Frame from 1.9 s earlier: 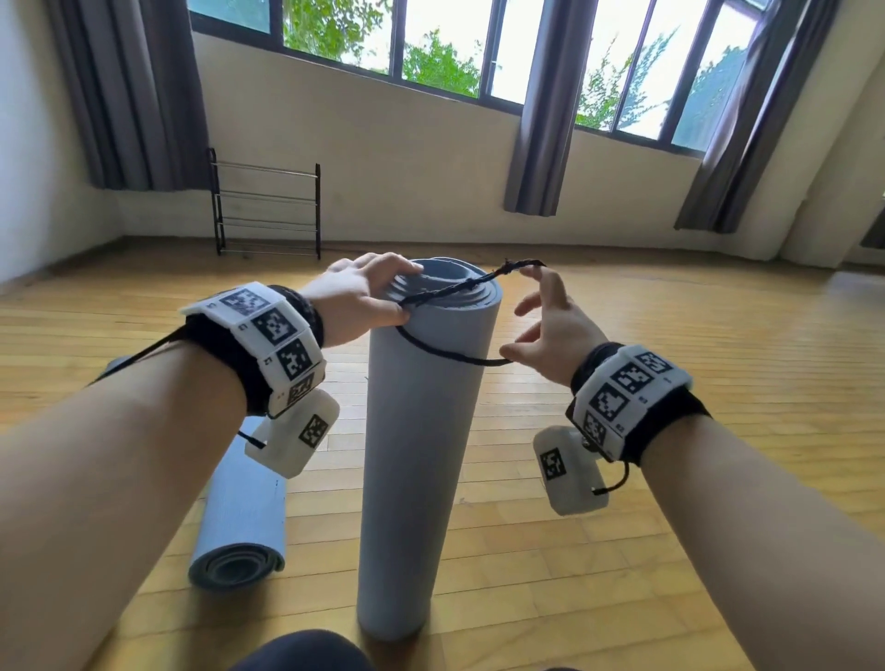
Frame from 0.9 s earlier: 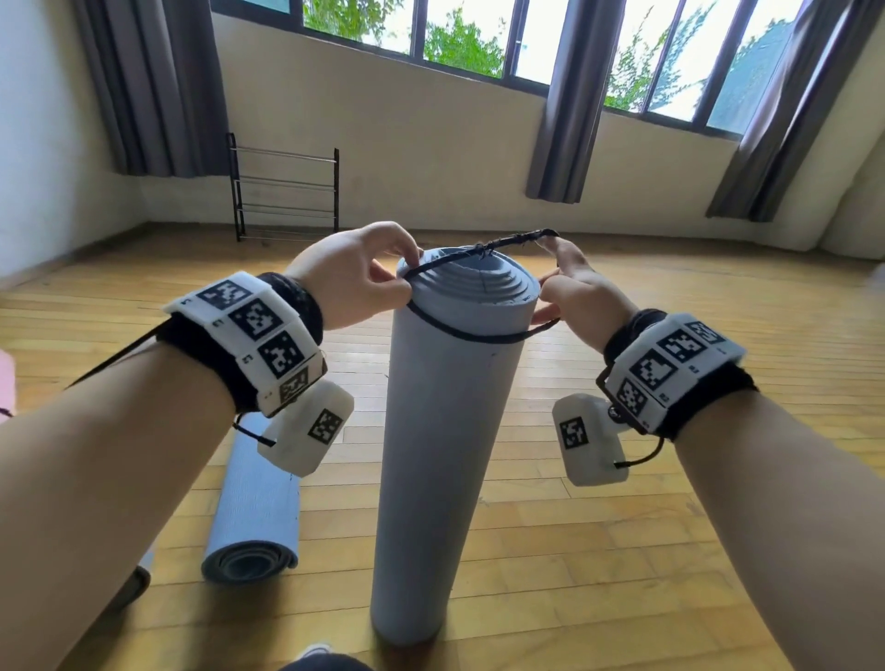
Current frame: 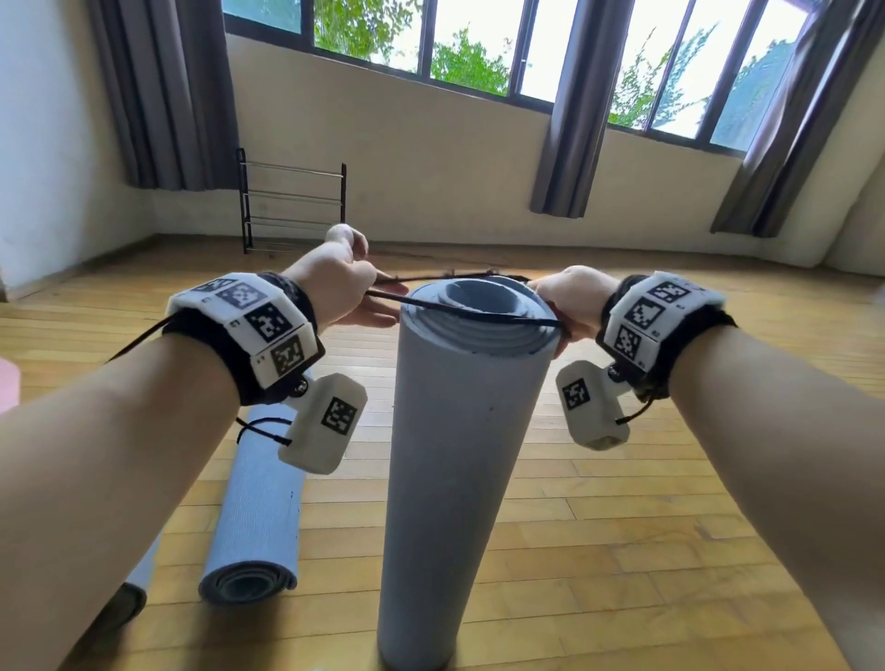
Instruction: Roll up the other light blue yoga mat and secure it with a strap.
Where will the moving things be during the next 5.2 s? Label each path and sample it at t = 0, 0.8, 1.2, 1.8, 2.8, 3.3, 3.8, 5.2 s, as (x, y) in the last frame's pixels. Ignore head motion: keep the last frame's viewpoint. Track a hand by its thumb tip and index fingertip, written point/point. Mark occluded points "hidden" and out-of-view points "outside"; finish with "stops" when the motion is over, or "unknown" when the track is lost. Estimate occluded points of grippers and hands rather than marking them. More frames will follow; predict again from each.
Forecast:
light blue yoga mat: (449, 477) (456, 474) (460, 480) (457, 470) (468, 463) (463, 455) stops
black elastic strap: (467, 299) (486, 308) (477, 389) (475, 376) (481, 398) (475, 410) (466, 433) (455, 481)
left hand: (360, 274)/(378, 256) (413, 308)/(424, 304) (430, 370)/(421, 384) (468, 364)/(406, 270) (467, 386)/(414, 314) (466, 371)/(403, 310) (457, 393)/(402, 326) (454, 434)/(383, 351)
right hand: (540, 303)/(526, 322) (556, 329)/(544, 364) (535, 398)/(547, 412) (516, 338)/(519, 303) (510, 374)/(552, 317) (511, 378)/(566, 335) (489, 393)/(541, 338) (481, 420)/(533, 359)

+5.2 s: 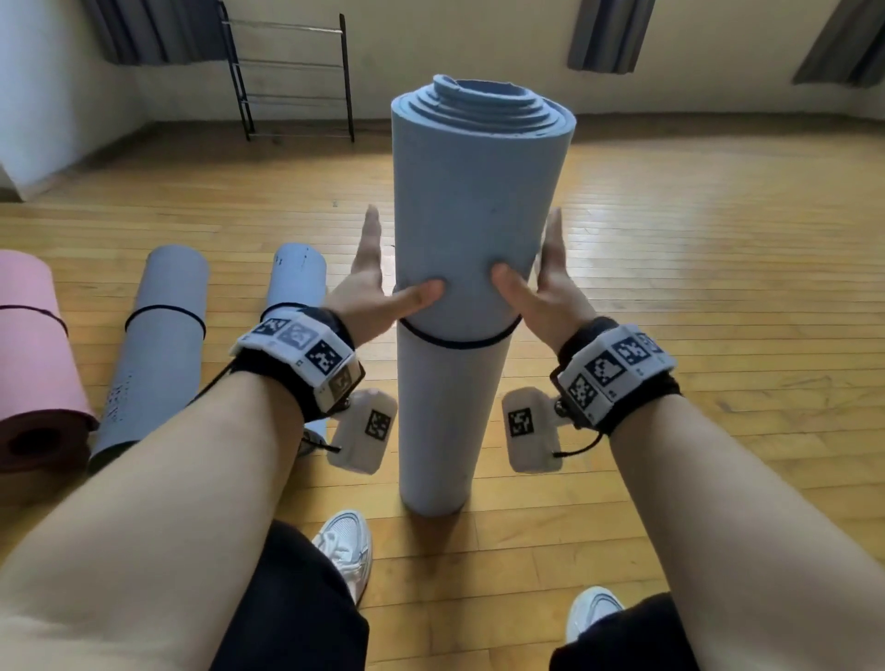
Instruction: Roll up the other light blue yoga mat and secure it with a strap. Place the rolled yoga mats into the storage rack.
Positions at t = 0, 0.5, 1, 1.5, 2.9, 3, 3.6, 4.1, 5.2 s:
light blue yoga mat: (459, 311) (459, 311) (459, 308) (459, 308) (430, 283) (421, 271) (376, 331) (371, 337) (380, 230)
black elastic strap: (458, 342) (458, 357) (455, 370) (452, 380) (430, 327) (423, 308) (367, 296) (361, 300) (366, 303)
light blue yoga mat: (293, 297) (293, 297) (293, 297) (293, 297) (293, 297) (293, 297) (293, 297) (312, 309) (269, 209)
left hand: (453, 288)/(376, 207) (449, 325)/(385, 226) (444, 334)/(384, 233) (441, 352)/(392, 256) (414, 334)/(392, 304) (415, 325)/(391, 297) (383, 413)/(368, 380) (272, 451)/(288, 391) (242, 143)/(234, 107)
right hand: (482, 271)/(549, 208) (477, 294)/(552, 225) (470, 315)/(544, 241) (465, 335)/(538, 253) (431, 349)/(477, 306) (421, 363)/(469, 310) (420, 463)/(413, 398) (425, 440)/(409, 389) (415, 155)/(413, 122)

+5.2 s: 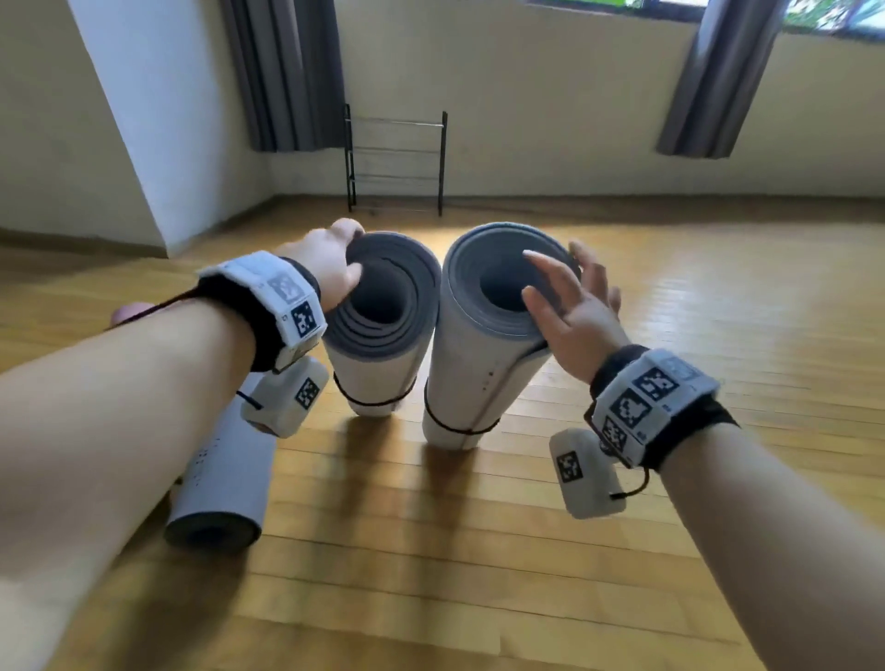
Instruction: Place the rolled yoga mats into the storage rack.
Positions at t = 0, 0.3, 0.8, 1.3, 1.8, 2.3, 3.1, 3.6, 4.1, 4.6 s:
light blue yoga mat: (481, 353) (482, 296) (476, 206) (456, 189) (435, 176) (483, 74) (483, 20) (453, 9) outside outside
black elastic strap: (458, 429) (464, 370) (473, 251) (456, 216) (430, 188) (472, 78) (477, 32) (454, 22) (417, 1) outside
light blue yoga mat: (380, 339) (394, 287) (408, 188) (401, 109) (374, 64) (439, 4) outside outside outside outside
left hand: (360, 260)/(358, 226) (416, 196)/(396, 156) (412, 213)/(412, 150) (393, 206)/(397, 155) (374, 174)/(380, 168) (398, 94)/(409, 81) (428, 20)/(435, 10) (411, 2)/outside outside outside
right hand: (528, 286)/(527, 250) (532, 176)/(511, 196) (470, 169)/(467, 172) (463, 189)/(453, 174) (443, 173)/(434, 170) (506, 81)/(493, 67) (493, 16)/(489, 8) outside outside outside

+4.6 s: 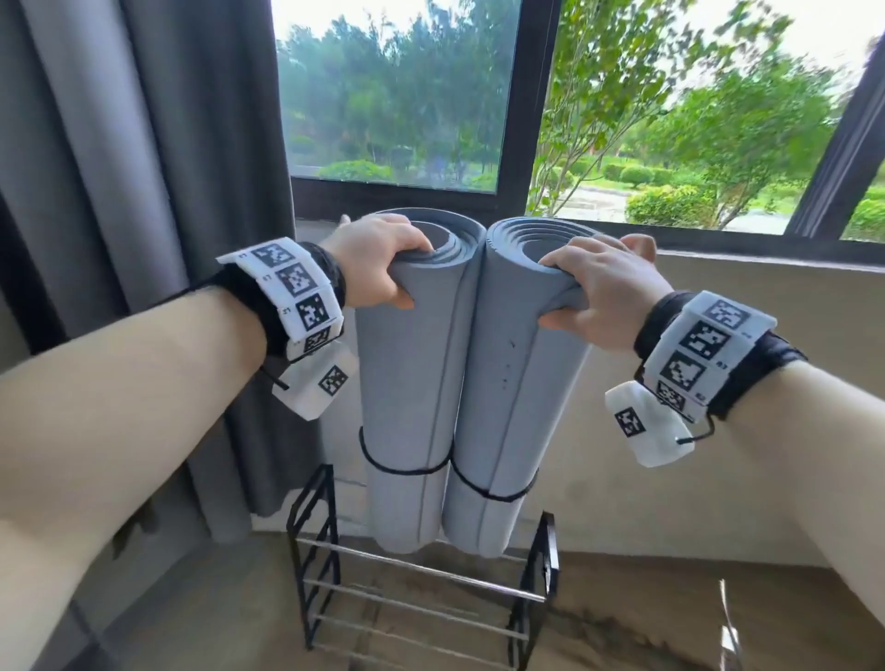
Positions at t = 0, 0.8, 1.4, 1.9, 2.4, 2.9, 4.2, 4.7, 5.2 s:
light blue yoga mat: (514, 387) (487, 438) (454, 484) (424, 533) (422, 573) (429, 573) (421, 540) stops
black elastic strap: (491, 495) (443, 495) (413, 532) (385, 570) hidden hidden (389, 617) stops
light blue yoga mat: (412, 385) (403, 421) (379, 467) (355, 512) (344, 556) (343, 549) (356, 540) stops
left hand: (411, 304)/(427, 253) (387, 342)/(403, 313) (355, 398)/(368, 377) (326, 458)/(341, 446) (319, 511)/(334, 500) (330, 510)/(341, 493) (311, 569)/(308, 516) outside/(180, 636) outside
right hand: (527, 312)/(533, 263) (467, 354)/(468, 325) (427, 412)/(428, 386) (396, 476)/(395, 452) (380, 534)/(386, 509) (384, 531)/(395, 502) (366, 566)/(371, 514) outside/(290, 617) outside

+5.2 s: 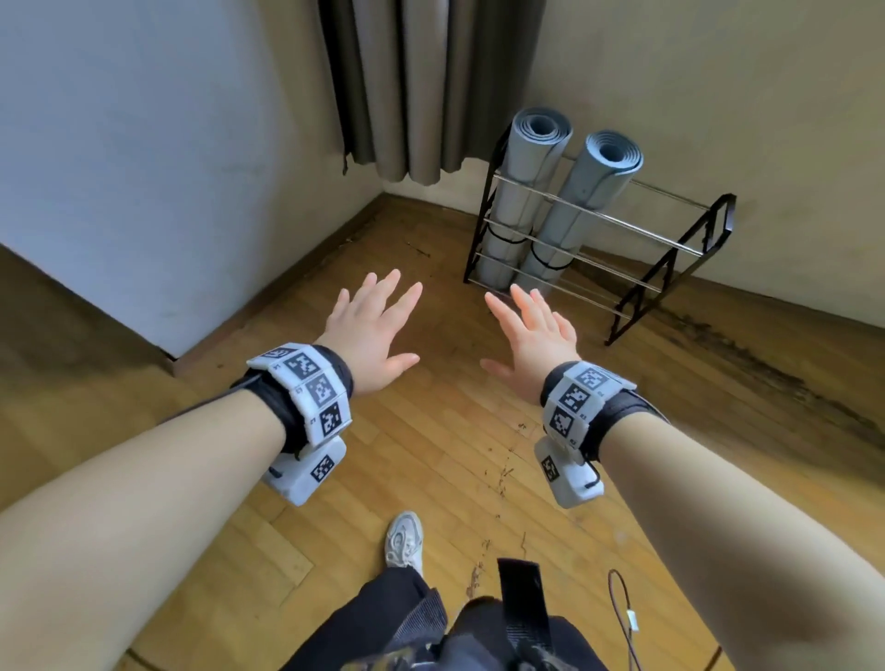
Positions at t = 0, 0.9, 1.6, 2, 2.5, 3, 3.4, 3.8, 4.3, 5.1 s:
gray yoga mat: hidden outside outside outside outside outside outside (109, 620) (194, 519) (256, 534)
pink yoga mat: hidden outside outside outside outside outside (2, 601) (74, 522) (129, 475) (164, 485)
left hand: (415, 354)/(415, 284) outside outside outside outside outside outside (0, 598)/(25, 538) (77, 526)/(97, 461) (103, 506)/(159, 472)
right hand: (483, 362)/(487, 294) outside outside outside outside outside/(90, 659) outside (65, 619)/(41, 544) (147, 577)/(137, 504) (239, 569)/(261, 495)

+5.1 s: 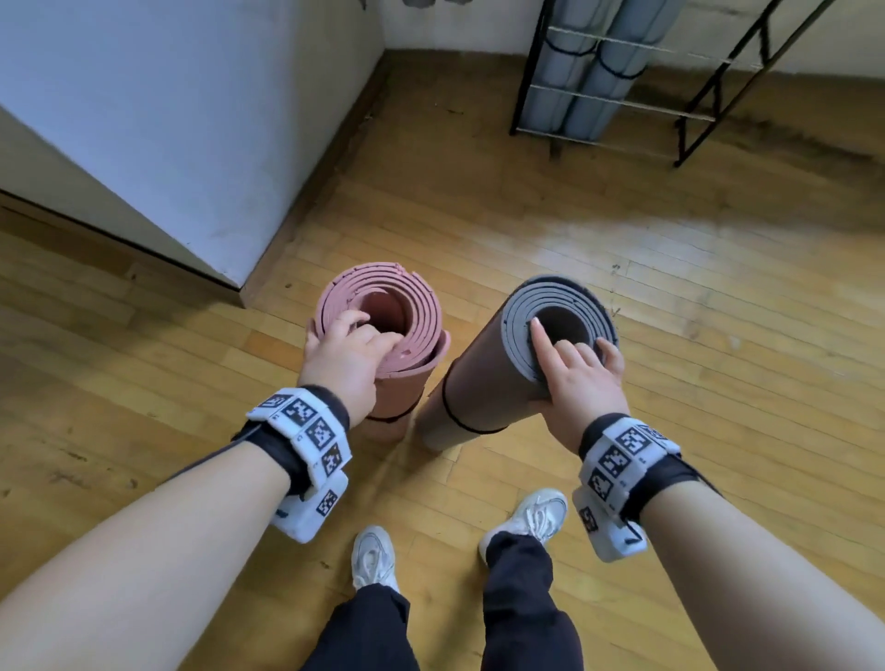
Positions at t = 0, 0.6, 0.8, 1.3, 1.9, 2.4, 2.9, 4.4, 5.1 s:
gray yoga mat: (512, 367) outside outside outside outside outside outside outside outside
pink yoga mat: (384, 353) (691, 211) (852, 89) outside outside outside outside outside outside
left hand: (368, 365)/(402, 323) (774, 128)/(799, 53) outside outside outside outside outside outside outside
right hand: (538, 386)/(543, 305) outside outside outside unknown

